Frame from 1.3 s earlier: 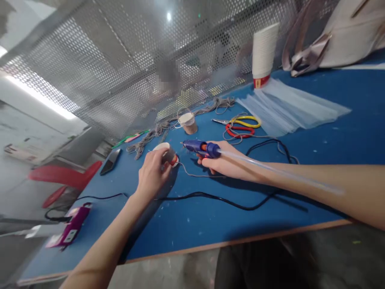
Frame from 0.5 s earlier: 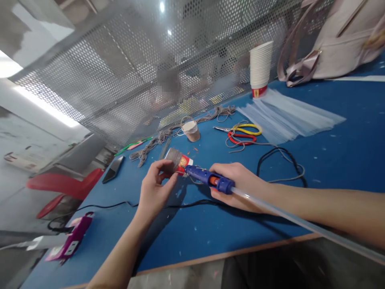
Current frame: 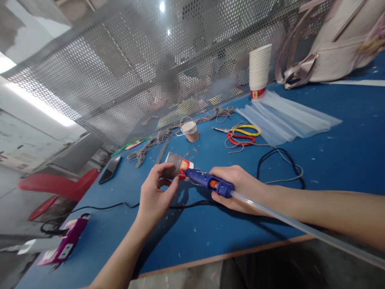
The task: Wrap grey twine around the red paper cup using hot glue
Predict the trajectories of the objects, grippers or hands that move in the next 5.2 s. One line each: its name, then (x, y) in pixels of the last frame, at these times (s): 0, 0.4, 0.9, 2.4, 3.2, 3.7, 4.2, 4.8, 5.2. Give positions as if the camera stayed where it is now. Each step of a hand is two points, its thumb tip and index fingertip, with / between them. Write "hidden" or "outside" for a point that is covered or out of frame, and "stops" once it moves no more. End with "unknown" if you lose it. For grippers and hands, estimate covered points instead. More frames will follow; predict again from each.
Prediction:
blue hot glue gun: (208, 181) (208, 184) (208, 181) (206, 191) (207, 191) (209, 183) (211, 179) stops

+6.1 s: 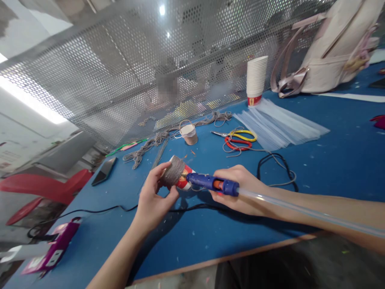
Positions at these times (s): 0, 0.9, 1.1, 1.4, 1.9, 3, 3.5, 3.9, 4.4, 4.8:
red paper cup wrapped in grey twine: (179, 173) (178, 173) (177, 174) (177, 173) (177, 173) (166, 171) (161, 170) (161, 177) stops
blue hot glue gun: (212, 183) (211, 185) (213, 176) (212, 181) (213, 176) (215, 175) (218, 163) stops
small tan twine basket with lace trim: (189, 134) (189, 134) (189, 134) (189, 134) (189, 134) (189, 134) (189, 134) (189, 137) (186, 145) (190, 149)
strand of grey twine: hidden hidden (197, 190) (197, 190) (197, 190) (195, 191) (196, 191) (190, 194) (190, 195) (194, 194)
left hand: (175, 184)/(170, 164) (173, 184)/(170, 164) (173, 184)/(169, 164) (173, 184)/(169, 165) (172, 185)/(168, 165) (163, 178)/(158, 161) (161, 179)/(161, 159) (161, 187)/(157, 164) (158, 185)/(155, 165) (157, 184)/(157, 165)
right hand: (212, 193)/(221, 195) (212, 195)/(220, 197) (214, 187)/(218, 191) (214, 191)/(218, 195) (213, 185)/(218, 189) (222, 185)/(219, 178) (233, 161)/(222, 159) (188, 136)/(186, 136) (175, 136)/(174, 137) (178, 138)/(177, 139)

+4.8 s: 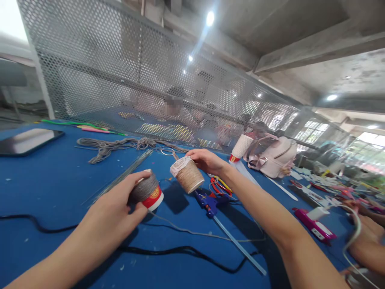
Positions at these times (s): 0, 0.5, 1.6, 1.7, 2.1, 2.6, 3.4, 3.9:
red paper cup wrapped in grey twine: (147, 191) (148, 193) (151, 191) (152, 187) (161, 186) (165, 196) (166, 211) (167, 212)
small tan twine basket with lace trim: (188, 175) (190, 177) (182, 160) stops
strand of grey twine: (183, 230) (183, 230) (182, 230) (179, 229) (161, 218) (172, 213) (173, 217) (175, 220)
left hand: (144, 201)/(150, 176) (146, 201)/(150, 175) (146, 200)/(151, 175) (146, 198)/(149, 172) (153, 206)/(156, 175) (162, 215)/(163, 177) (169, 225)/(169, 191) (171, 225)/(172, 194)
right hand: (188, 160)/(186, 160) (195, 160)/(195, 162) (188, 159)/(185, 157) (184, 170)/(182, 167) (159, 234)/(164, 213) (176, 215)/(171, 215) (177, 217)/(171, 222) (180, 219)/(176, 226)

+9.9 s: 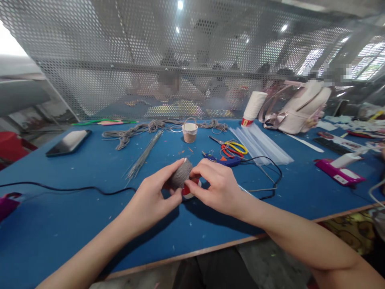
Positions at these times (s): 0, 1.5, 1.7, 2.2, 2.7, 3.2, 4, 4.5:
right hand: (188, 180)/(192, 183) (188, 185)/(196, 192) (186, 184)/(195, 192) (189, 181)/(195, 187) (187, 182)/(193, 187) (187, 180)/(191, 183) (190, 176)/(191, 180) (190, 180)/(188, 181)

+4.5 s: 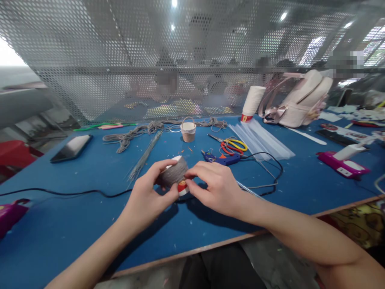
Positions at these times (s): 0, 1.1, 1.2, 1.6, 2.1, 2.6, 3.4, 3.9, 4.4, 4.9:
red paper cup wrapped in grey twine: (177, 175) (174, 168) (174, 167) (176, 169) (180, 172) (180, 171) (170, 159) (159, 150) (194, 101) (173, 162)
blue hot glue gun: (218, 160) (218, 160) (218, 160) (218, 160) (218, 160) (218, 160) (218, 160) (216, 161) (211, 159) (207, 144)
strand of grey twine: (186, 178) (185, 174) (185, 174) (184, 179) (187, 175) (188, 176) (184, 201) (206, 184) (201, 187) (197, 190)
left hand: (177, 183)/(177, 163) (175, 179)/(173, 174) (175, 178)/(172, 176) (181, 177)/(174, 176) (185, 182)/(181, 177) (182, 181)/(177, 181) (173, 168)/(166, 167) (164, 155)/(152, 152) (195, 105)/(186, 105) (174, 167)/(168, 167)
right hand: (188, 179)/(187, 181) (187, 176)/(188, 176) (188, 176)/(187, 179) (188, 179)/(183, 180) (190, 175)/(190, 180) (191, 176)/(191, 180) outside/(199, 274) (235, 158)/(224, 159) (221, 162)/(211, 154) (207, 160)/(200, 161)

